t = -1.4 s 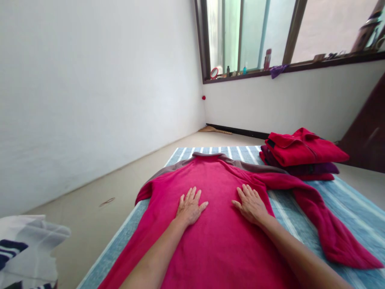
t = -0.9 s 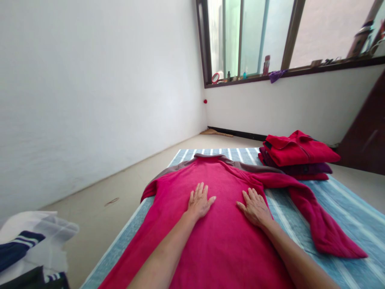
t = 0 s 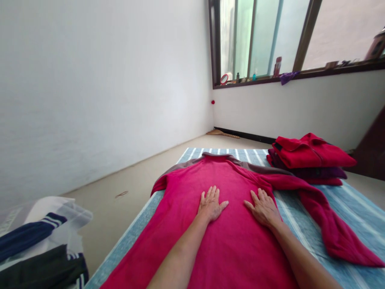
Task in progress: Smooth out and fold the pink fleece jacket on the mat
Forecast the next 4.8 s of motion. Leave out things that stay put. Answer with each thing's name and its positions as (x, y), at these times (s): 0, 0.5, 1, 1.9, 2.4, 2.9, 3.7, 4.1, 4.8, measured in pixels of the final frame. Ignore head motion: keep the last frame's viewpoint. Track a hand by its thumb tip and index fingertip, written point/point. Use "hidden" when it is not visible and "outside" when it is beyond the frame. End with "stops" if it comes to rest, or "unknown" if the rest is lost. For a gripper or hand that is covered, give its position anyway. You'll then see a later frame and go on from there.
left hand: (227, 200)/(219, 190) (195, 194)/(189, 189) (182, 195)/(182, 192) (174, 201)/(180, 196) (184, 212)/(181, 201) (188, 219)/(182, 205) (191, 203)/(192, 201) (204, 196)/(208, 197) (208, 196)/(210, 200)
right hand: (245, 202)/(252, 191) (245, 202)/(252, 191) (245, 202)/(252, 191) (248, 203)/(253, 193) (249, 203)/(253, 194) (249, 200)/(253, 193) (226, 198)/(231, 190) stops

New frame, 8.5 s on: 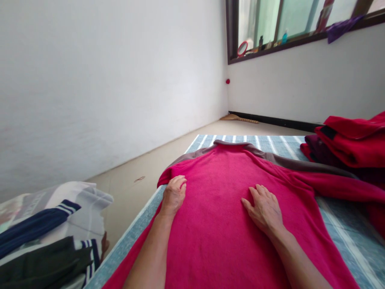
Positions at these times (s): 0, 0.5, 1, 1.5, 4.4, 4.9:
pink fleece jacket with grey collar: (228, 213) (228, 213) (228, 213) (228, 213) (228, 213) (228, 191)
left hand: (183, 183)/(187, 181) (193, 190)/(192, 182) (200, 190)/(196, 178) (198, 188)/(196, 178) unknown

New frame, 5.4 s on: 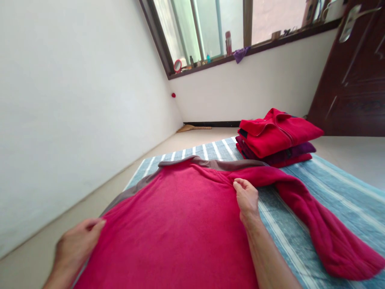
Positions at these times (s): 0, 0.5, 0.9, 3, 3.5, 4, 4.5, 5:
left hand: (119, 212)/(119, 217) (214, 184)/(218, 185) (217, 186)/(219, 184) unknown

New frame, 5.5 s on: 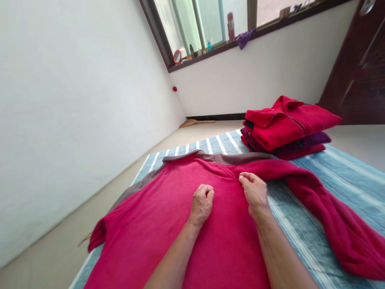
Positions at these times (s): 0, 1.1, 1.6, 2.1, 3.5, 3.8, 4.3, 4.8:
pink fleece jacket with grey collar: (182, 222) (183, 222) (182, 223) (183, 224) hidden (200, 248) (203, 248) (200, 245)
left hand: (212, 191)/(213, 195) (216, 195)/(220, 199) (213, 194)/(216, 199) (210, 193)/(213, 197) (180, 248)/(175, 232) (137, 287)/(130, 268) outside outside

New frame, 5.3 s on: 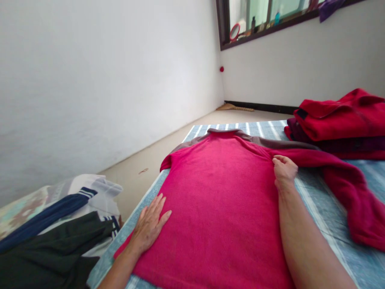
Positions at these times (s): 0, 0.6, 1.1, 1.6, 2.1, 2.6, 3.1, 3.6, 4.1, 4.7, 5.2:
left hand: (167, 213)/(166, 199) (202, 231)/(201, 206) (241, 269)/(239, 229) outside/(257, 247) (254, 259)/(261, 269) (257, 263)/(264, 271) (258, 261)/(265, 275) (259, 259)/(267, 276) (253, 259)/(262, 266) unknown

